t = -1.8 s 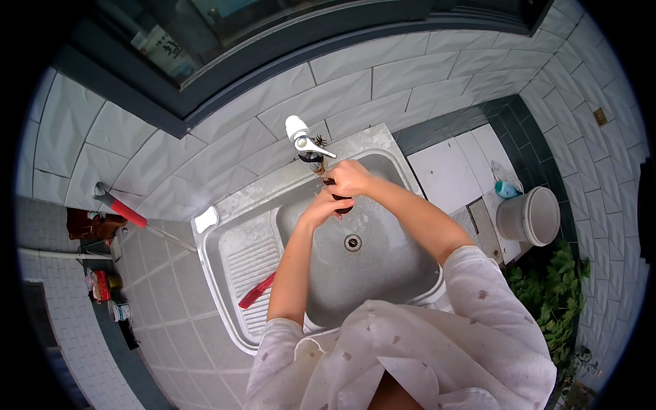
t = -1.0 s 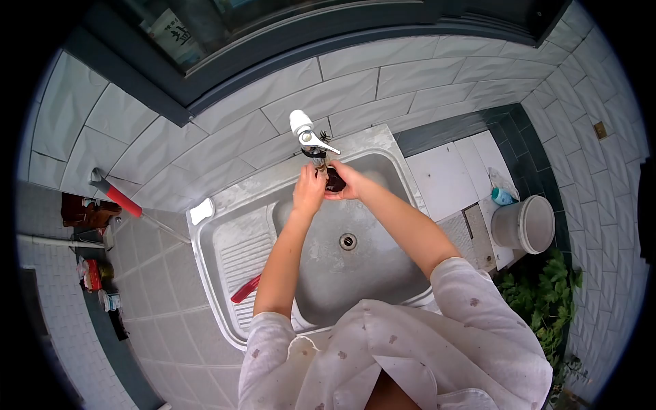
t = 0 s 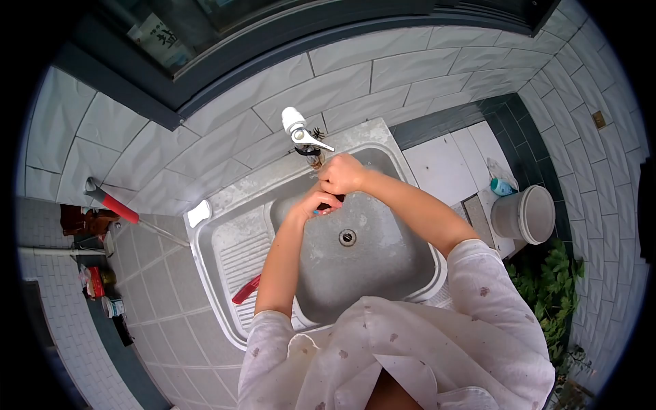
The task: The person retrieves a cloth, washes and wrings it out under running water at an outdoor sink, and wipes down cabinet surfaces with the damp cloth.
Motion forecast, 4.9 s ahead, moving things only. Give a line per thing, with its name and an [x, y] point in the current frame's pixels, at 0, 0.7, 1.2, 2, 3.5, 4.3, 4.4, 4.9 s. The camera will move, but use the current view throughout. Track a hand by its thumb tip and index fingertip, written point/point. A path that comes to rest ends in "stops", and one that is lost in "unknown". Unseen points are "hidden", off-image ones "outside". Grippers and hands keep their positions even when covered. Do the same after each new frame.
dark maroon cloth: [330, 202] [329, 176] [309, 219] [329, 247] [348, 252] [346, 274] [347, 277] [350, 252]
chrome faucet lever: [310, 140] [311, 137] [298, 131] stops
left hand: [336, 205]/[334, 200] [336, 186]/[330, 176] [309, 234]/[302, 219] [331, 249]/[322, 237] [327, 254]/[331, 246] [358, 283]/[351, 283] [358, 284]/[350, 284] [347, 285]/[339, 269]
right hand: [323, 183]/[329, 180] [341, 164]/[328, 154] [320, 187]/[327, 180] [324, 231]/[327, 236] [344, 226]/[341, 236] [334, 265]/[340, 262] [337, 269]/[342, 266] [355, 242]/[362, 236]

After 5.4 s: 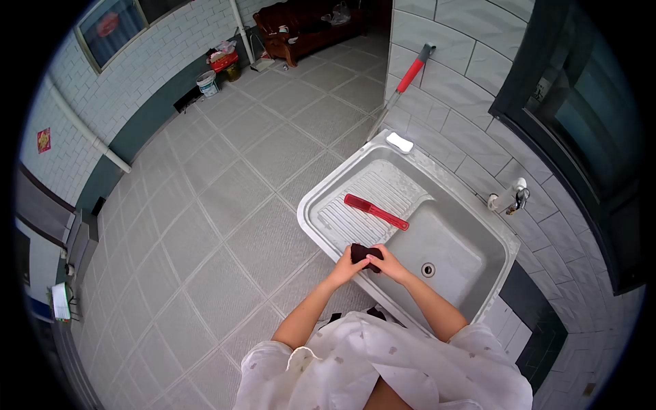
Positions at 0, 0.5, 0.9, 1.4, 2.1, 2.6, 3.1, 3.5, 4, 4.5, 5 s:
dark maroon cloth: [365, 256] [183, 305] [133, 291] [110, 290] [80, 294] [69, 300] [62, 311] [56, 310] [56, 323] stops
left hand: [362, 262]/[355, 248] [188, 317]/[176, 306] [133, 293]/[133, 292] [106, 299]/[109, 299] [81, 300]/[81, 304] [69, 304]/[68, 305] [62, 314]/[62, 314] [55, 313]/[55, 313] [55, 322]/[55, 323] [52, 324]/[53, 323] [52, 328]/[53, 326]
right hand: [365, 257]/[367, 253] [184, 297]/[178, 295] [130, 287]/[136, 291] [111, 282]/[112, 285] [78, 288]/[79, 287] [67, 301]/[67, 303] [60, 308]/[60, 308] [56, 309]/[56, 310] [54, 319]/[55, 319] [56, 318]/[58, 319] [53, 323]/[54, 326]

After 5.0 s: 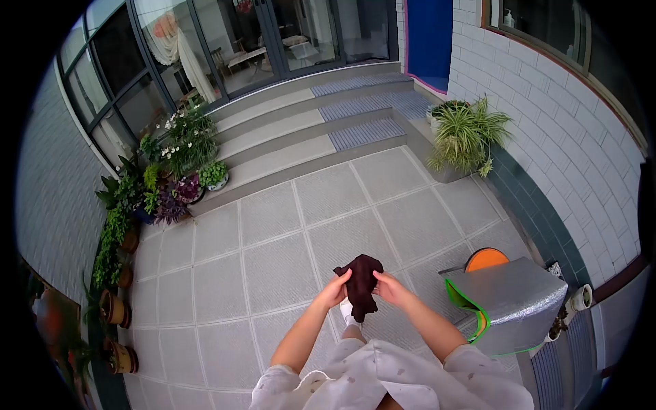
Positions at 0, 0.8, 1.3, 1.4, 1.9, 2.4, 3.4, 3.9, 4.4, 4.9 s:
dark maroon cloth: [360, 285] [371, 127] [364, 86] [364, 78] [370, 59] [374, 46] [375, 20] [367, 16] [347, 6] [324, 3]
gray striped mesh door curtain: [362, 31] [362, 31] [362, 31] [362, 31] [362, 31] [362, 31] outside outside outside [327, 0]
left hand: [345, 267]/[358, 267] [351, 114]/[352, 118] [348, 85]/[346, 85] [351, 79]/[349, 77] [362, 60]/[360, 59] [367, 44]/[364, 46] [376, 15]/[376, 14] [356, 11]/[352, 9] outside/[321, 3] [313, 4]/[311, 9]
right hand: [375, 270]/[364, 272] [387, 119]/[389, 126] [378, 78]/[377, 80] [377, 72]/[375, 73] [378, 61]/[381, 57] [381, 43]/[380, 44] [376, 18]/[375, 20] [370, 14]/[367, 15] [348, 4]/[346, 6] [323, 2]/[321, 4]

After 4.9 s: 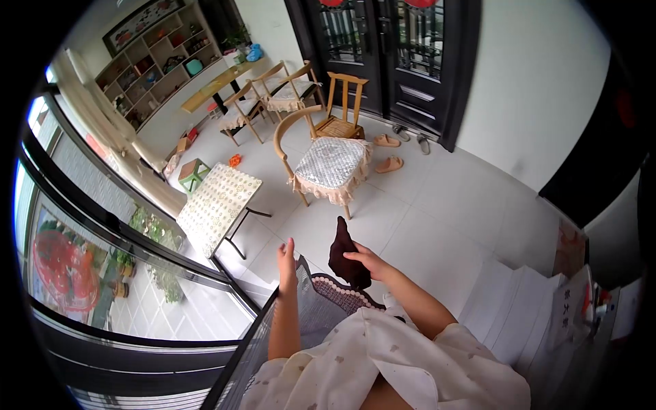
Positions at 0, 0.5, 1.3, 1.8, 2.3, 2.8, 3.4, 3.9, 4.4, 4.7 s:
dark maroon cloth: [347, 257] [294, 222] [248, 149] [251, 117] [247, 105] [215, 108] [194, 106] [177, 112] [170, 116] [166, 111]
gray striped mesh door curtain: [272, 338] [177, 383] hidden hidden hidden hidden hidden hidden hidden hidden
left hand: [287, 240]/[287, 246] [280, 217]/[282, 216] [242, 146]/[246, 148] [246, 113]/[251, 115] [243, 100]/[248, 105] [210, 109]/[214, 112] [190, 109]/[194, 112] [174, 113]/[176, 115] [168, 118]/[169, 121] [165, 113]/[166, 114]
right hand: [344, 255]/[337, 245] [294, 222]/[288, 217] [249, 139]/[248, 146] [254, 109]/[250, 116] [250, 99]/[248, 102] [213, 102]/[211, 107] [191, 101]/[189, 104] [175, 108]/[174, 111] [169, 112]/[167, 115] [164, 107]/[163, 109]

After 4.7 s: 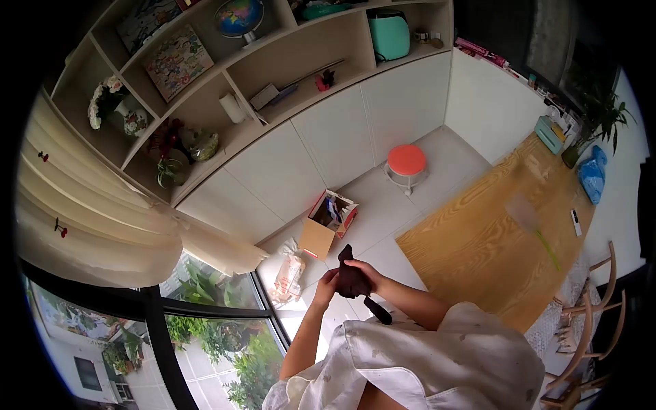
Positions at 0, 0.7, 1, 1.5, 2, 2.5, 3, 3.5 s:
dark maroon cloth: [352, 276] [362, 172] [378, 155] [414, 114] [431, 102] [453, 76] [438, 63] [434, 64]
left hand: [337, 273]/[340, 270] [353, 168]/[356, 167] [359, 135]/[361, 127] [363, 103]/[365, 97] [381, 103]/[379, 98] [409, 80]/[409, 72] [412, 75]/[404, 66] [408, 74]/[402, 68]
right hand: [346, 262]/[338, 270] [367, 159]/[359, 161] [385, 147]/[380, 149] [418, 109]/[412, 113] [435, 96]/[430, 100] [451, 74]/[455, 75] [437, 63]/[439, 60] [434, 67]/[435, 61]

